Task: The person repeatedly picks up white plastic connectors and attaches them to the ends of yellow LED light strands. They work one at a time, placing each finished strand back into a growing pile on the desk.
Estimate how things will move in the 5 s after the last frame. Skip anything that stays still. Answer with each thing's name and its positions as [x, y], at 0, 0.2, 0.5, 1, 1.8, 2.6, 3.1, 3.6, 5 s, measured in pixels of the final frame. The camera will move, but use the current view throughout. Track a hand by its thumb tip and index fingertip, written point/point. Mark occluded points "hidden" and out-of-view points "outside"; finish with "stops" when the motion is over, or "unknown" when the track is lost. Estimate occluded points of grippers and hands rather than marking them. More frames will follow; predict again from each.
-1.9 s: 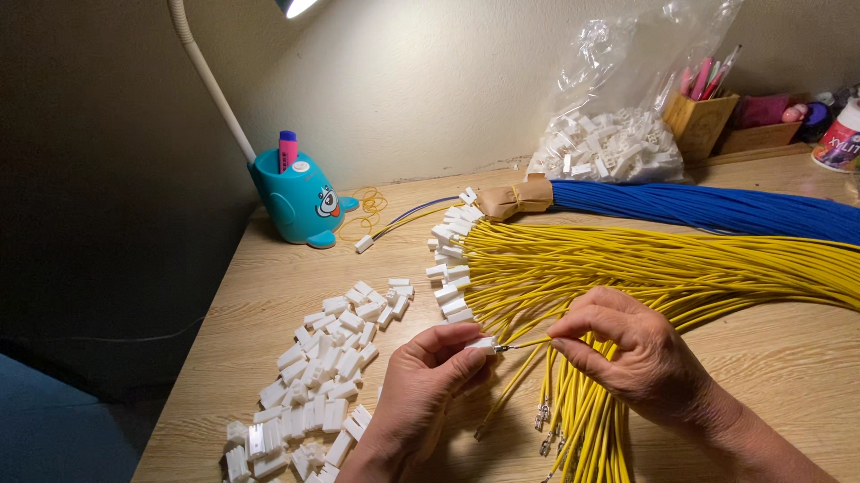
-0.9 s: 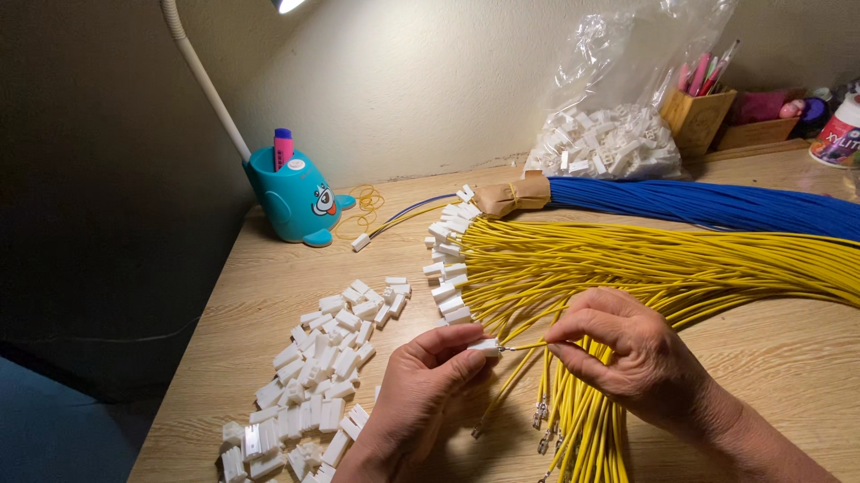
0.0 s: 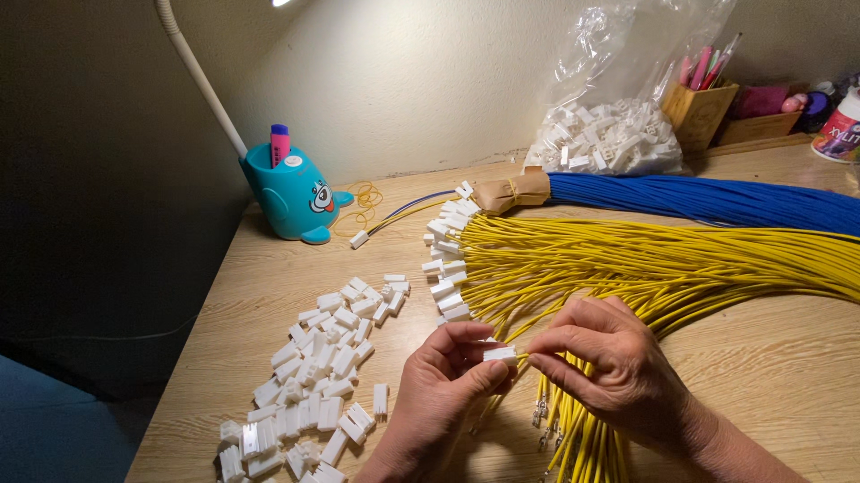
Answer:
white plastic connector: [500, 354] [492, 344] [470, 338] [459, 339] hidden hidden hidden hidden hidden
white plastic connector: [380, 398] [380, 398] [380, 398] [380, 398] [466, 345] [472, 353] [478, 357] [485, 362] [496, 364]
yellow wire strand: [527, 353] [519, 344] [503, 341] [501, 334] hidden hidden hidden hidden hidden
yellow wire strand: [499, 396] [499, 396] [499, 391] [503, 373] [527, 332] [526, 344] [527, 350] [520, 359] [513, 364]
left hand: [504, 365]/[492, 333] [496, 354]/[485, 330] [465, 344]/[461, 313] [355, 411]/[356, 385] [476, 365]/[478, 325] [467, 351]/[472, 345] [471, 355]/[480, 349] [480, 359]/[486, 353] [497, 363]/[500, 356]
right hand: [529, 360]/[526, 355] [521, 350]/[516, 333] [503, 377]/[510, 380] [513, 365]/[512, 364] [539, 339]/[537, 330] [546, 346]/[538, 337] [541, 354]/[536, 344] [524, 364]/[526, 357] [512, 373]/[506, 357]

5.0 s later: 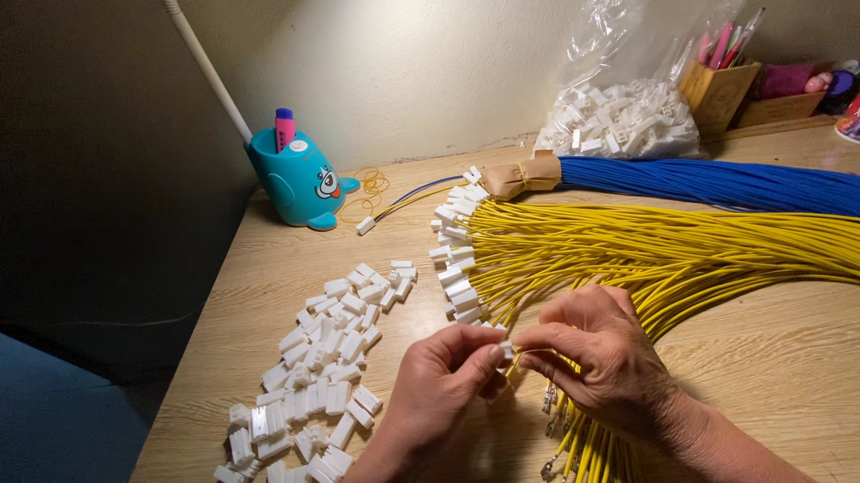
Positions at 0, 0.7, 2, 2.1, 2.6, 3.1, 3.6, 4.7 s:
white plastic connector: [504, 350] [476, 361] hidden hidden hidden hidden hidden hidden
white plastic connector: hidden hidden [493, 344] [492, 343] [490, 348] [500, 364] [498, 362] [474, 346]
yellow wire strand: hidden [547, 433] [544, 333] [544, 334] [544, 347] [538, 361] [527, 359] [515, 338]
left hand: [505, 349]/[508, 342] [382, 421]/[365, 402] [494, 348]/[499, 329] [495, 348]/[496, 332] [496, 364]/[499, 332] [502, 380]/[503, 349] [507, 377]/[491, 328] [411, 356]/[407, 324]
right hand: [520, 360]/[514, 343] [544, 434]/[555, 429] [560, 336]/[556, 334] [558, 340]/[557, 335] [558, 349]/[556, 347] [550, 360]/[556, 360] [536, 358]/[538, 359] [550, 371]/[543, 366]

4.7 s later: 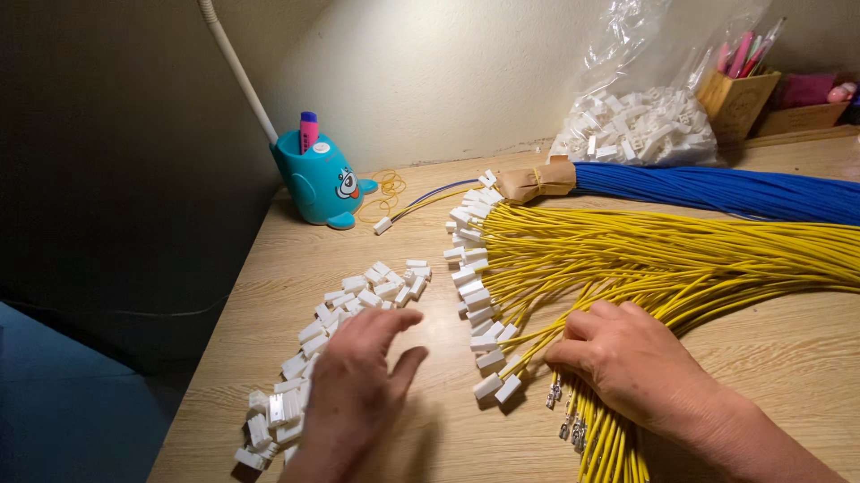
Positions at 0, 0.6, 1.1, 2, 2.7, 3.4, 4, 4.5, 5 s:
white plastic connector: hidden [372, 405] [520, 334] [520, 345] [517, 348] [524, 349] [525, 346] [526, 351] [521, 344]
yellow wire strand: hidden [552, 346] [558, 330] [556, 339] [555, 342] [544, 348] stops
left hand: [422, 351]/[420, 319] [381, 419]/[375, 395] [522, 343]/[515, 338] [519, 360]/[520, 333] [515, 360]/[515, 340] [525, 365]/[518, 349] [524, 360]/[518, 349] [528, 362]/[523, 349] [522, 356]/[517, 343]
right hand: [558, 371]/[552, 367] [558, 345]/[555, 339] [564, 327]/[558, 324] [563, 341]/[562, 341] [562, 341]/[559, 338] [546, 345]/[552, 343] [548, 344]/[553, 344] [547, 344]/[556, 344] [547, 346]/[545, 343]

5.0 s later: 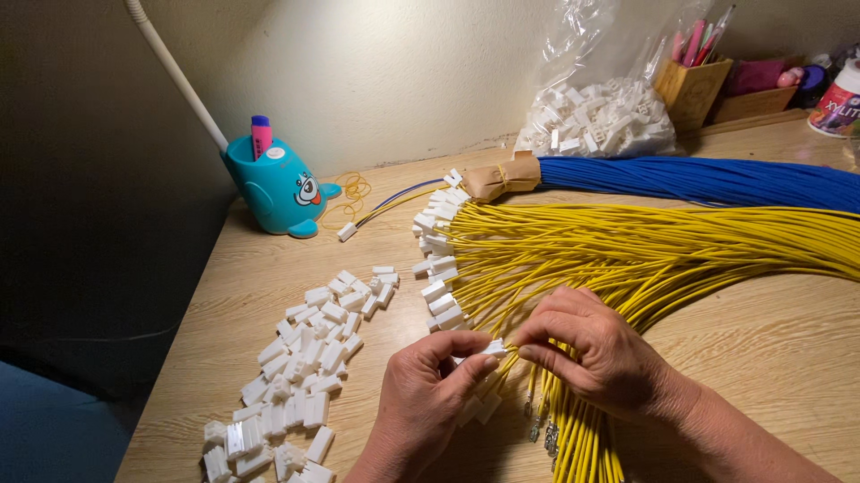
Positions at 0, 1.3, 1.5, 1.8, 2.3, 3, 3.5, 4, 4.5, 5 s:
white plastic connector: [493, 349] [467, 335] hidden hidden hidden hidden hidden hidden hidden hidden
white plastic connector: hidden hidden hidden hidden hidden hidden hidden [475, 335] [463, 321] [470, 324]
yellow wire strand: [515, 347] [502, 331] hidden hidden hidden hidden hidden hidden hidden hidden
yellow wire strand: hidden hidden hidden [530, 382] [523, 359] [518, 357] [515, 356] [522, 327] stops
pile of loose white connectors: [298, 372] [298, 372] [298, 372] [298, 372] [296, 398] [354, 375] [343, 342] stops
left hand: [494, 361]/[489, 347] [465, 346]/[460, 331] [434, 344]/[428, 310] [312, 394]/[313, 377] [262, 423]/[247, 374] [364, 465]/[351, 440] [414, 482]/outside [469, 337]/[481, 305] [466, 328]/[462, 299] [464, 315]/[460, 310]
right hand: [517, 351]/[516, 348] [528, 381]/[533, 375] [534, 379]/[526, 378] [532, 376]/[543, 372] [537, 357]/[534, 360] [528, 353]/[525, 353] [523, 357]/[522, 355] [530, 329]/[529, 332] [538, 321]/[530, 322] [533, 326]/[527, 324]

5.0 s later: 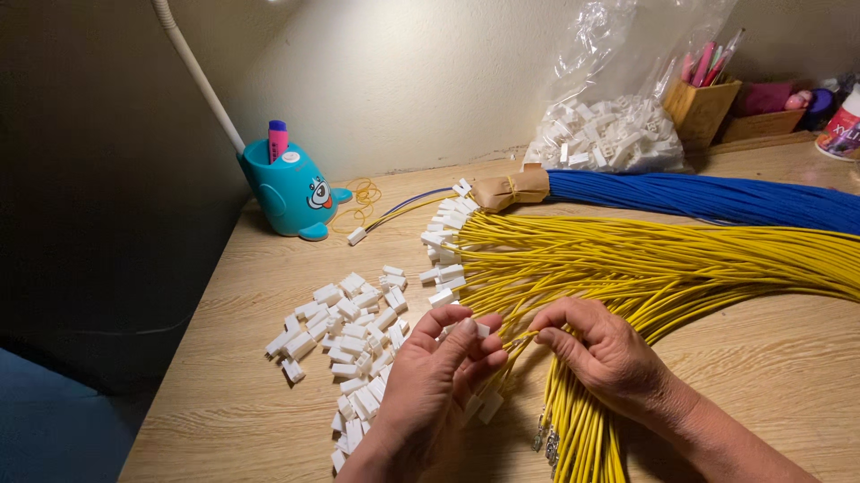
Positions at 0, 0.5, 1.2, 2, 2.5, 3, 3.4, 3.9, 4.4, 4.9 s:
white plastic connector: [478, 330] [479, 334] [482, 338] [480, 342] [479, 344] [494, 343] [500, 346] [460, 337] hidden hidden
yellow wire strand: [532, 334] [531, 334] [530, 336] [528, 336] [527, 339] [523, 341] [524, 346] [500, 329] hidden hidden
left hand: [472, 321]/[469, 316] [475, 337]/[473, 321] [479, 343]/[477, 322] [484, 345]/[480, 326] [483, 342]/[478, 330] [501, 343]/[492, 334] [510, 350]/[501, 341] [457, 351]/[455, 329] outside outside
right hand: [541, 334]/[535, 332] [540, 334]/[537, 330] [539, 335]/[539, 329] [535, 336]/[538, 334] [534, 338]/[537, 338] [530, 343]/[535, 340] [528, 348]/[530, 345] [542, 407]/[543, 403] [535, 377]/[535, 381] [528, 369]/[525, 368]

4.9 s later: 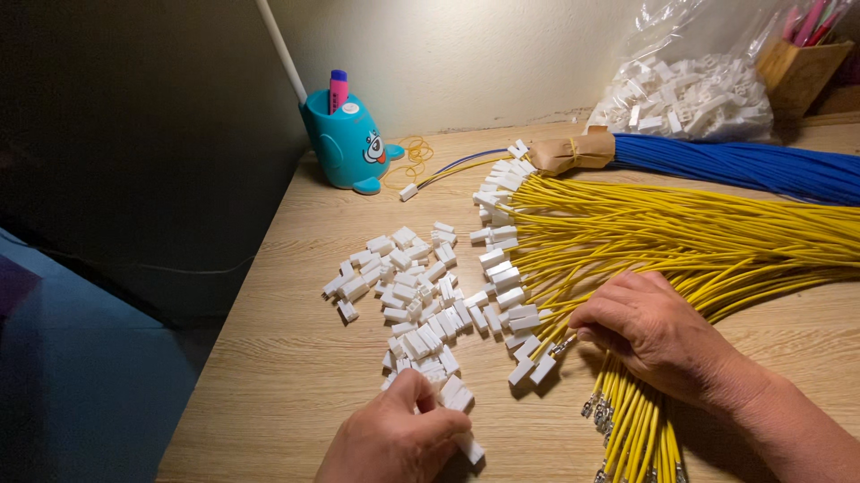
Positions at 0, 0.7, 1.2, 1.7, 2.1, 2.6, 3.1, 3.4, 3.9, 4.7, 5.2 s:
white plastic connector: hidden [515, 318] [527, 286] [536, 300] [544, 301] [538, 296] [554, 305] [557, 308] [558, 304] hidden hidden
yellow wire strand: [574, 334] [571, 328] [585, 308] [591, 301] [586, 305] [587, 300] [585, 305] [585, 307] [583, 307] hidden hidden
yellow wire strand: hidden hidden hidden hidden hidden hidden hidden hidden hidden [587, 360] [571, 330]
left hand: [462, 445]/[462, 439] [521, 332]/[499, 326] [540, 289]/[535, 272] [526, 283]/[527, 290] [532, 285]/[530, 285] [536, 293]/[528, 286] [553, 314]/[542, 308] [557, 317]/[543, 315] [556, 312]/[547, 306] [470, 400]/[469, 363] [493, 376]/[482, 369]
right hand: [579, 333]/[574, 332] [579, 325]/[569, 324] [595, 309]/[583, 300] [597, 308]/[602, 303] [591, 310]/[596, 307] [592, 304]/[597, 305] [592, 307]/[589, 302] [594, 307]/[596, 305] [587, 309]/[586, 306] [588, 355]/[600, 358] [585, 325]/[584, 327]

